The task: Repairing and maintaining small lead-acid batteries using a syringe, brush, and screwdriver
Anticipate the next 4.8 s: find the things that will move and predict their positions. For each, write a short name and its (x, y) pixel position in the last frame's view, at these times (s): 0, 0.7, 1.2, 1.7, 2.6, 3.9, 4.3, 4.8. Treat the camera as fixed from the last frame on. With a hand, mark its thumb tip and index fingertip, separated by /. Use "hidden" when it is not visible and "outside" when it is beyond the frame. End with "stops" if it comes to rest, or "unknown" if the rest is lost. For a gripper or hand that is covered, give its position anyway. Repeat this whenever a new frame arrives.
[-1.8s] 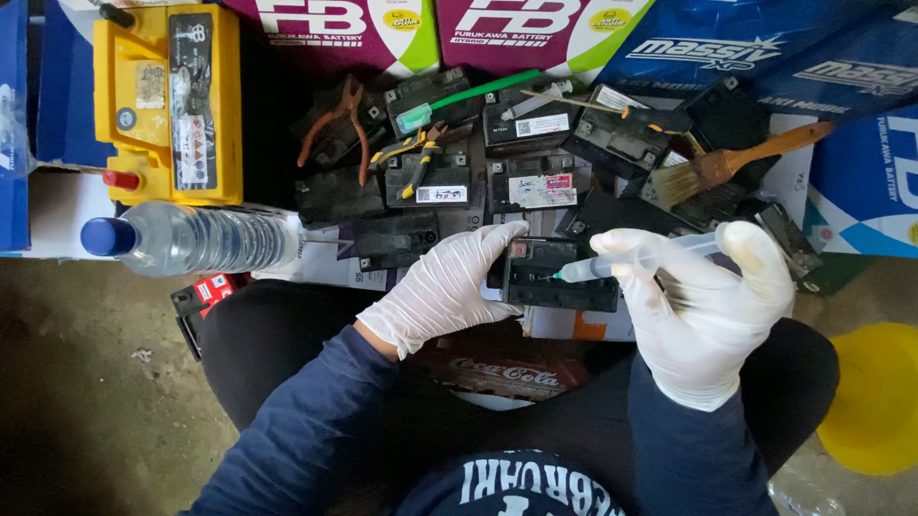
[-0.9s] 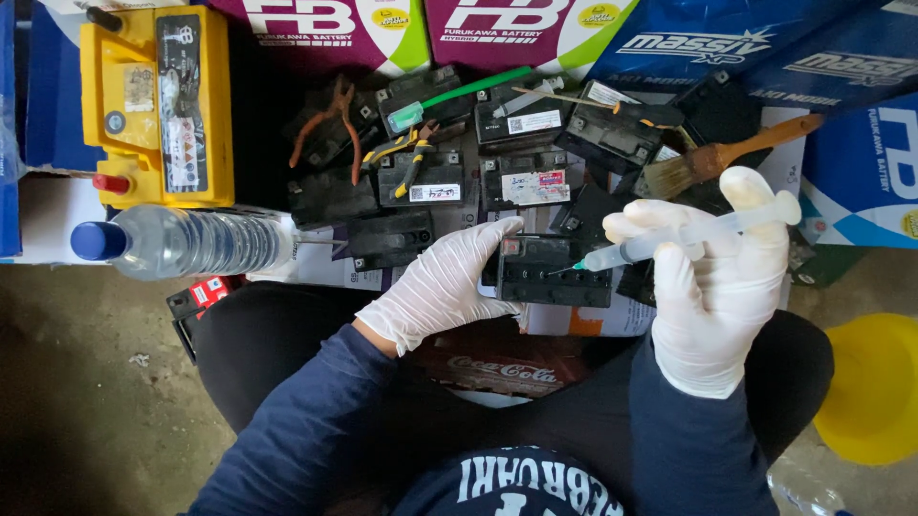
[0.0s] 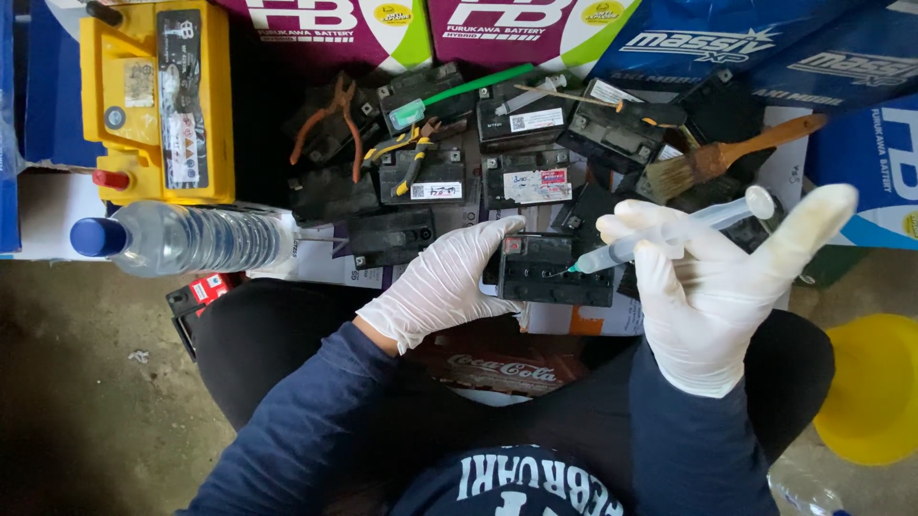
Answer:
large clear syringe with green needle hub: (663, 238) (653, 243) (701, 243) (677, 246) (664, 256) (764, 252) (733, 247) (715, 233)
left hand: (514, 312)/(520, 220) (515, 312)/(522, 221) (518, 311)/(521, 220) (522, 318)/(522, 217) (519, 311)/(522, 218) (533, 314)/(544, 233) (535, 313)/(544, 234) (535, 323)/(544, 231)
right hand: (659, 235)/(821, 205) (638, 252)/(733, 195) (698, 250)/(825, 213) (674, 253)/(764, 209) (656, 254)/(727, 225) (803, 256)/(876, 171) (784, 234)/(775, 171) (736, 221)/(708, 197)

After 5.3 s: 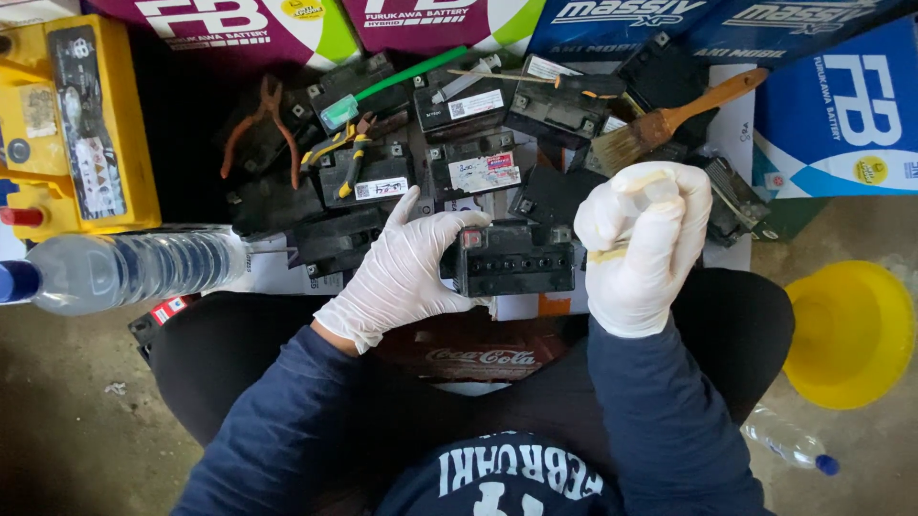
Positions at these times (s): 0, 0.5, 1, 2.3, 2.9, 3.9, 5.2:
large clear syringe with green needle hub: (641, 208) (640, 207) (641, 215) (653, 221) (654, 221) (621, 221) (664, 225)
right hand: (673, 190)/(632, 183) (686, 199)/(633, 190) (690, 197)/(635, 202) (736, 200)/(650, 213) (731, 201)/(645, 205) (656, 195)/(635, 162) (730, 210)/(632, 248)

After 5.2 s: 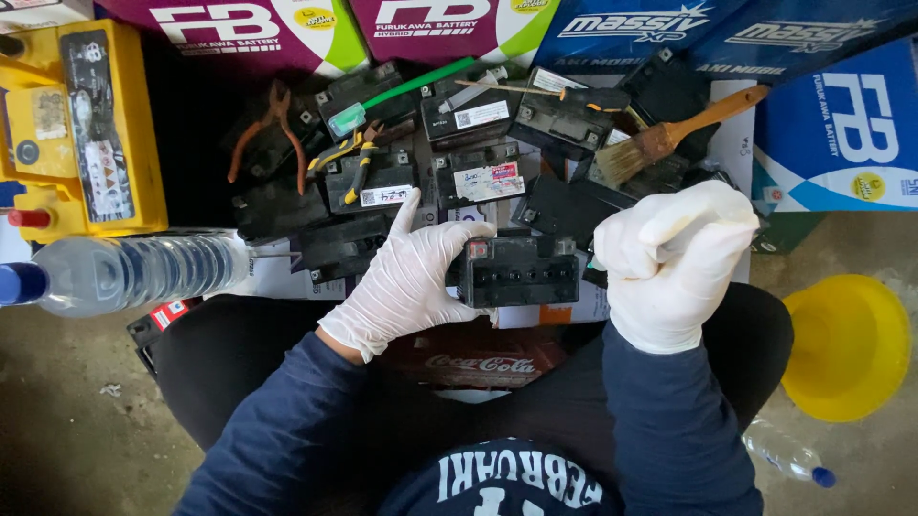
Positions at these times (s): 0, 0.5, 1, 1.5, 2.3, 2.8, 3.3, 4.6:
large clear syringe with green needle hub: (671, 241) (661, 242) (620, 244) (610, 244) (583, 250) (570, 256) (533, 265) (535, 250)
small black battery with open cell holes: (522, 269) (519, 268) (513, 269) (511, 268) (502, 268) (499, 268) (498, 276) (498, 276)
left hand: (484, 313)/(492, 232) (482, 313)/(488, 230) (482, 322)/(486, 231) (485, 321)/(486, 231) (483, 323)/(486, 235) (484, 321)/(482, 232) (491, 334)/(481, 210) (507, 285)/(525, 240)
right hand: (737, 229)/(638, 262) (761, 242)/(656, 227) (694, 240)/(608, 247) (684, 242)/(588, 260) (657, 254)/(568, 260) (632, 265)/(557, 264) (554, 287)/(515, 254) (558, 231)/(526, 213)

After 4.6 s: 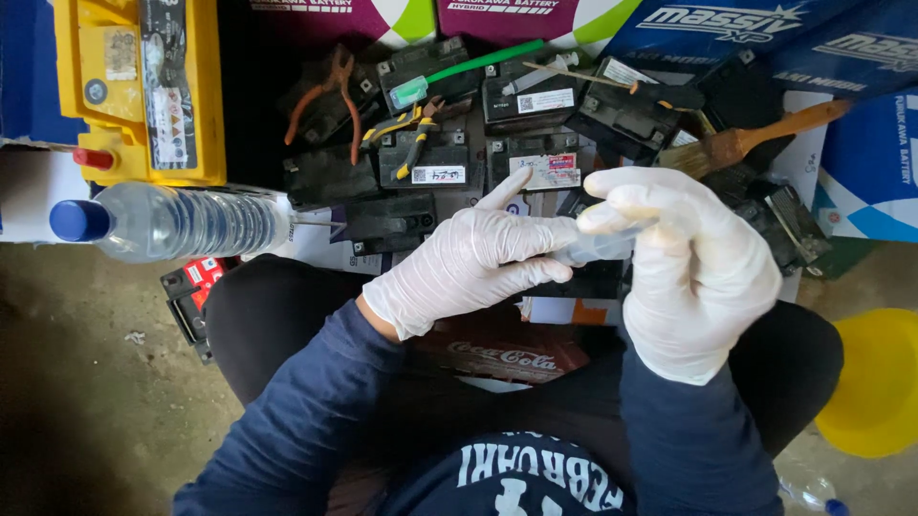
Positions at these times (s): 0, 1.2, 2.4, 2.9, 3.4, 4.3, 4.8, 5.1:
large clear syringe with green needle hub: (610, 244) (606, 253) (617, 255) (720, 248) (740, 228) (645, 238) (658, 237) (674, 244)
left hand: (565, 277)/(590, 233) (554, 284)/(578, 236) (551, 281)/(573, 240) (549, 309)/(566, 200) (527, 318)/(517, 190) (586, 280)/(619, 246) stops
right hand: (662, 224)/(612, 203) (676, 247)/(625, 211) (685, 260)/(620, 225) (783, 254)/(751, 184) (830, 229)/(737, 203) (643, 237)/(608, 206) (702, 211)/(684, 197) (728, 221)/(720, 205)

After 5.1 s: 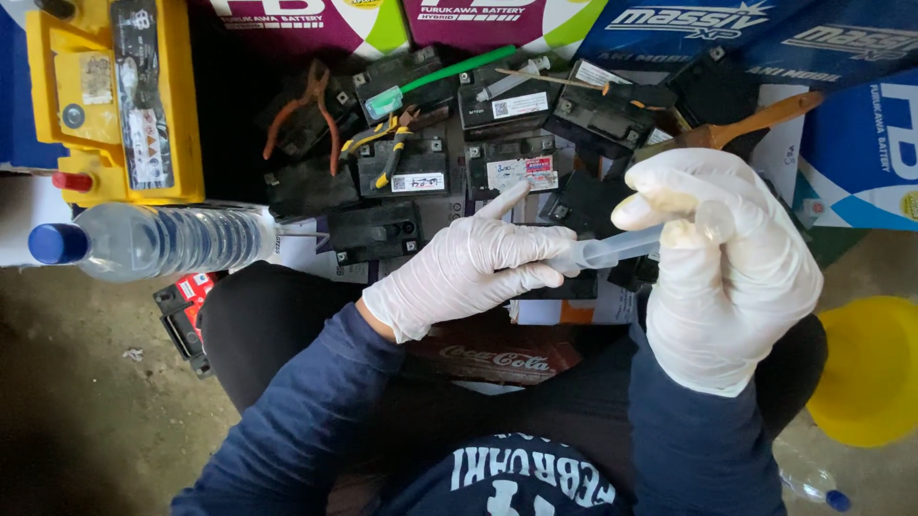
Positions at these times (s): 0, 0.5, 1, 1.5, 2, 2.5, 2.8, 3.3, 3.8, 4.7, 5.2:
large clear syringe with green needle hub: (638, 244) (643, 256) (719, 257) (701, 256) (695, 263) (697, 267) (689, 276) (680, 282) (679, 281) (668, 278) (663, 250)
left hand: (558, 279)/(586, 244) (557, 276)/(583, 246) (470, 268)/(468, 178) (505, 320)/(488, 201) (510, 311)/(501, 208) (512, 312)/(501, 214) (509, 312)/(500, 217) (513, 312)/(501, 218) (513, 314)/(502, 220) (512, 310)/(501, 219) (506, 319)/(497, 208)
right hand: (676, 221)/(671, 205) (643, 271)/(641, 175) (831, 262)/(802, 169) (873, 301)/(731, 299) (856, 288)/(712, 297) (868, 306)/(713, 302) (874, 302)/(713, 301) (861, 301)/(696, 297) (855, 301)/(680, 298) (838, 284)/(654, 292) (742, 268)/(633, 254)

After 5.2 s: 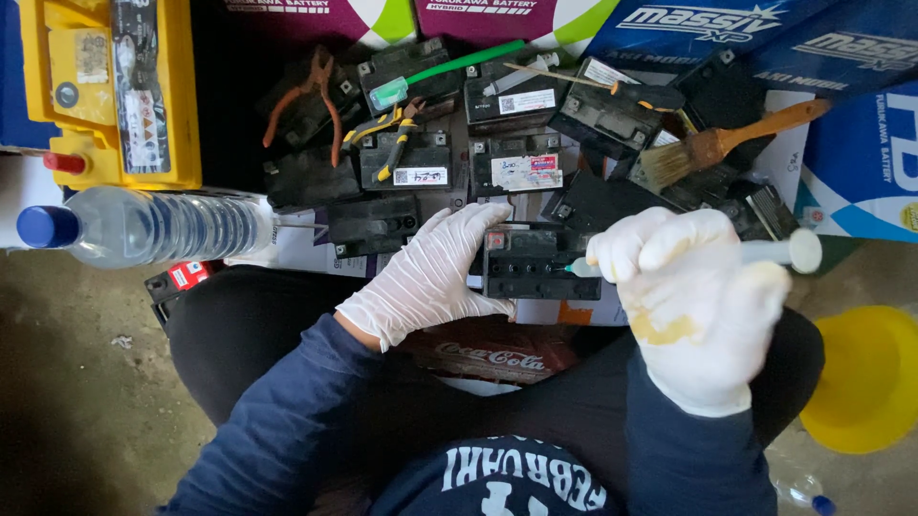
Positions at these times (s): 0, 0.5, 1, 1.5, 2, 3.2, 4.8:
large clear syringe with green needle hub: (688, 259) (742, 244) (778, 238) (743, 223) (735, 218) (731, 237) (881, 431)
small black battery with open cell holes: (542, 264) (547, 263) (550, 267) (551, 268) (549, 267) (540, 262) (767, 326)
left hand: (512, 321)/(507, 208) (516, 310)/(525, 224) (512, 310)/(531, 224) (512, 311)/(529, 224) (510, 316)/(531, 223) (510, 309)/(521, 223) unknown
right hand: (773, 282)/(655, 262) (846, 258)/(759, 214) (858, 253)/(766, 203) (755, 225)/(722, 187) (806, 211)/(719, 181) (761, 253)/(706, 225) (875, 426)/(883, 415)

